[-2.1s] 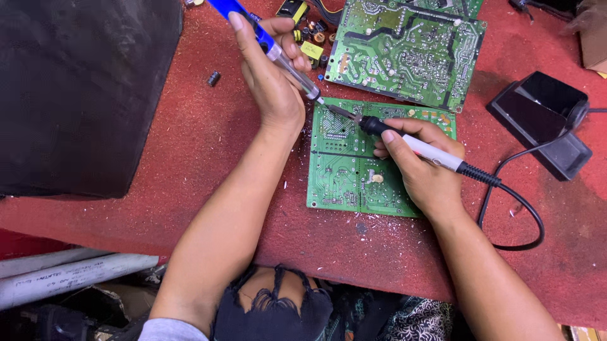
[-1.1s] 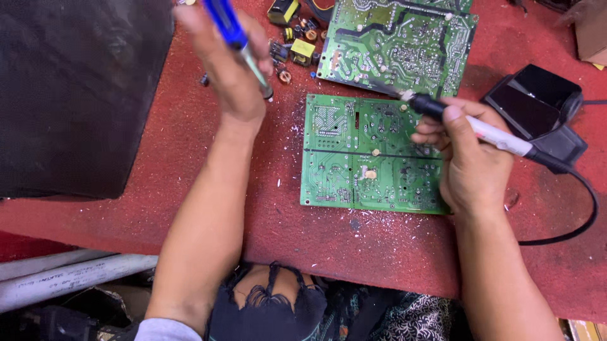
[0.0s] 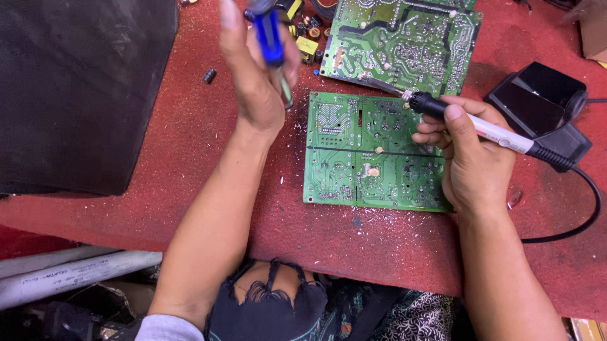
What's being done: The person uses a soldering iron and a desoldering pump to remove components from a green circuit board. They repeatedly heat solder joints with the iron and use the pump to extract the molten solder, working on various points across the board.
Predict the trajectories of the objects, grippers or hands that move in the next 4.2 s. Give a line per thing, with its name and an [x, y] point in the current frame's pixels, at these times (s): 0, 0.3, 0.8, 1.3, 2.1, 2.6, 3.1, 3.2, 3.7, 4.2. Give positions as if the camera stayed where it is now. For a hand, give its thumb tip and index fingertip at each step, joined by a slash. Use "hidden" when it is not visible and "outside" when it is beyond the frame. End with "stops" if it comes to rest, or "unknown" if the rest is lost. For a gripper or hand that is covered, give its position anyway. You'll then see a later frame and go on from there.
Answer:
blue and silver desoldering pump: [273, 57] [281, 52] [270, 50] [276, 48] [283, 47] [289, 48] [291, 48] stops
white and black soldering iron: [469, 122] [470, 122] [434, 129] [425, 130] [424, 132] [417, 137] [426, 133] [427, 130] [414, 140] [399, 155]
left hand: [229, 21]/[286, 59] [262, 12]/[285, 22] [234, 20]/[263, 9] [247, 24]/[264, 6] [256, 28]/[270, 13] [265, 30]/[276, 13] [267, 30]/[277, 14] [267, 30]/[277, 17] [269, 29]/[278, 14] [272, 30]/[279, 9]
right hand: [450, 107]/[446, 101] [451, 107]/[447, 100] [415, 119]/[413, 109] [406, 120]/[405, 110] [405, 122]/[402, 113] [398, 128]/[397, 117] [409, 122]/[404, 117] [411, 120]/[405, 113] [394, 132]/[394, 119] [380, 149]/[381, 138]

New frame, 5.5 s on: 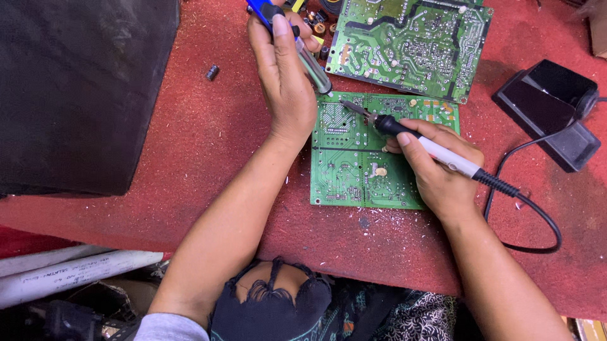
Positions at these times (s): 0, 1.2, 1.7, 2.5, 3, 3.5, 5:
white and black soldering iron: [421, 142] [422, 138] [423, 138] [427, 131] [433, 131] [422, 127] [432, 133]
left hand: [275, 25]/[285, 6] [280, 26]/[290, 12] [279, 25]/[287, 3] [268, 23]/[282, 24] [270, 23]/[283, 23] [271, 25]/[282, 11] [274, 25]/[287, 23]
right hand: [401, 135]/[403, 120] [400, 130]/[400, 119] [404, 126]/[402, 118] [408, 124]/[404, 109] [415, 121]/[409, 111] [400, 118]/[401, 105] [414, 119]/[409, 113]

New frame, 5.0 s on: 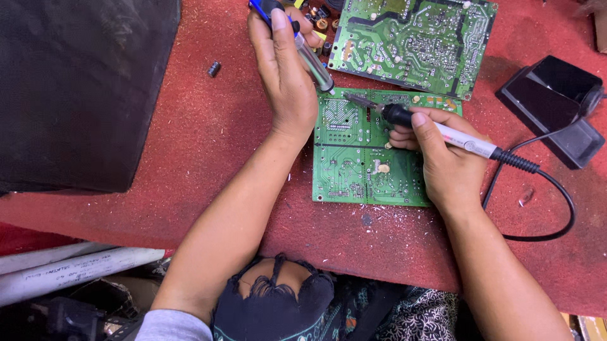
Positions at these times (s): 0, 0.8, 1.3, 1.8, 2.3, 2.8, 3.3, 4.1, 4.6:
left hand: [276, 20]/[289, 18] [279, 21]/[292, 19] [280, 22]/[291, 11] [280, 23]/[289, 12] [279, 21]/[288, 11] [276, 19]/outside [272, 18]/outside [277, 19]/outside [278, 18]/outside
right hand: [417, 116]/[412, 109] [406, 113]/[403, 116] [413, 115]/[408, 116] [423, 110]/[416, 113] [420, 113]/[413, 112] [411, 117]/[409, 112] [407, 120]/[406, 113] [406, 125]/[408, 113] [410, 119]/[408, 110]

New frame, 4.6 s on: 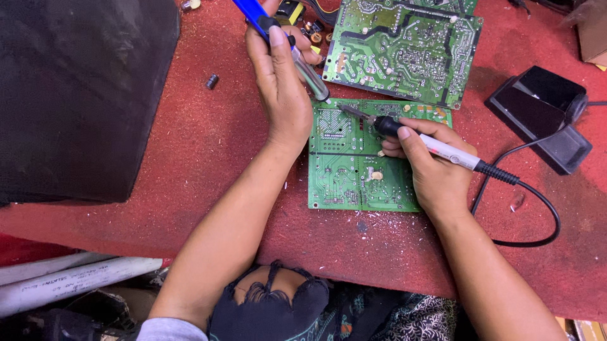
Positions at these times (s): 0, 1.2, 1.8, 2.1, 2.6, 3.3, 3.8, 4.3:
blue and silver desoldering pump: [295, 52] [285, 50] [293, 52] [281, 51] [287, 56] [254, 92] [262, 89] [268, 92]
white and black soldering iron: [422, 141] [421, 141] [431, 138] [492, 127] [482, 161] [421, 185] [426, 188] [440, 197]
left hand: [272, 35]/[275, 4] [260, 34]/[270, 20] [269, 37]/[276, 8] [269, 29]/outside [275, 35]/[261, 10] [242, 71]/[230, 43] [252, 68]/[242, 40] [262, 73]/[252, 39]
right hand: [401, 129]/[400, 119] [401, 130]/[398, 121] [414, 122]/[409, 115] [491, 111]/[480, 99] [458, 150]/[460, 145] [402, 173]/[404, 173] [406, 173]/[408, 176] [420, 182]/[416, 185]

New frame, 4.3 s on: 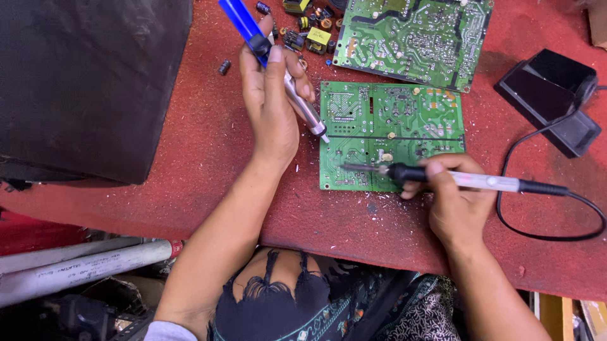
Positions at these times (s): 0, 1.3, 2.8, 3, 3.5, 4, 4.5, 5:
blue and silver desoldering pump: [283, 74] [280, 112] [283, 112] [283, 112] [284, 111] [285, 112] [363, 91] [343, 101]
white and black soldering iron: [450, 178] [476, 204] [488, 205] [492, 208] [492, 208] [482, 216] [471, 223] [469, 222]
left hand: [277, 54]/[268, 21] [276, 104]/[266, 67] [282, 105]/[269, 69] [281, 106]/[269, 68] [282, 104]/[271, 68] [283, 106]/[272, 69] [373, 82]/[369, 43] [338, 93]/[342, 65]
right hand: [430, 163]/[426, 166] [461, 188]/[459, 190] [477, 186]/[469, 193] [480, 188]/[476, 194] [480, 189]/[473, 194] [465, 195]/[465, 200] [450, 203]/[457, 203] [445, 202]/[452, 201]

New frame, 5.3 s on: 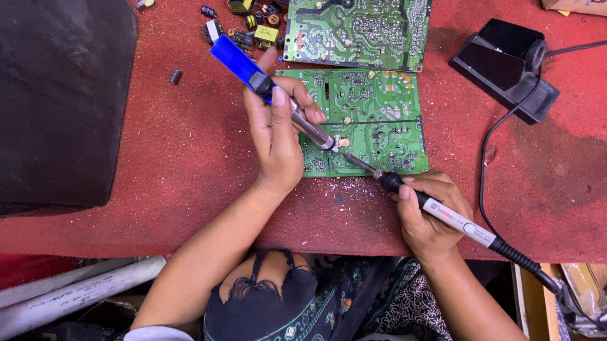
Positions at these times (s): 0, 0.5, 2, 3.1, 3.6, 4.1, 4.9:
blue and silver desoldering pump: [282, 100] [288, 103] [243, 120] [281, 86] [322, 81] [312, 83] [358, 72]
white and black soldering iron: [427, 204] [425, 205] [472, 184] [512, 139] [497, 146] [499, 147] [487, 164]
left hand: [273, 92]/[284, 75] [281, 96]/[292, 71] [187, 79]/[257, 132] [255, 65]/[269, 42] [300, 63]/[316, 37] [289, 65]/[306, 40] [347, 41]/[363, 29]
right hand: [402, 185]/[409, 184] [402, 185]/[409, 184] [458, 164]/[456, 167] [505, 119]/[485, 132] [484, 128]/[474, 138] [482, 131]/[474, 141] [467, 147]/[465, 154]

